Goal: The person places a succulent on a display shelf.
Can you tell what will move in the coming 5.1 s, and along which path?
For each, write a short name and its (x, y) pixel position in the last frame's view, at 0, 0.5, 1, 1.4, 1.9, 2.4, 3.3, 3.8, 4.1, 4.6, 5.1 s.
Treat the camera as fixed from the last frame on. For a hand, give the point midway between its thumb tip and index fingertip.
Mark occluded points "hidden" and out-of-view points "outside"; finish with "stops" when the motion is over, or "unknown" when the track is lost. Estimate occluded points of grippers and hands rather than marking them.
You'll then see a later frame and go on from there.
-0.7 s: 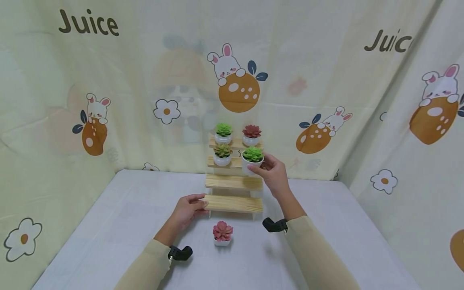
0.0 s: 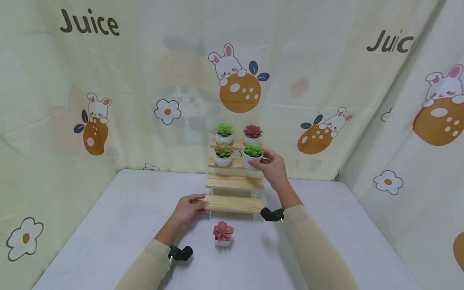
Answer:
pink succulent in small white pot: (223, 234) (223, 234) (223, 234) (223, 234) (223, 234) (223, 234) (223, 233) (223, 232) (223, 225) (222, 214) (220, 200)
right hand: (261, 154) (258, 154) (265, 158) (266, 177) (253, 208) (239, 226) (232, 231) (231, 230) (232, 222) (231, 212) (229, 198)

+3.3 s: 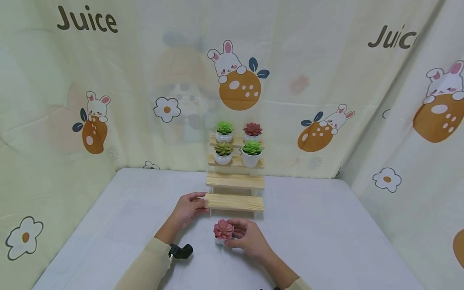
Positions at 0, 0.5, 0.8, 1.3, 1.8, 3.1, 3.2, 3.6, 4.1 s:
pink succulent in small white pot: (223, 231) (223, 230) (223, 224) (222, 212) (220, 199) (221, 174) stops
right hand: (233, 230) (232, 229) (233, 221) (231, 210) (229, 197) (230, 174) stops

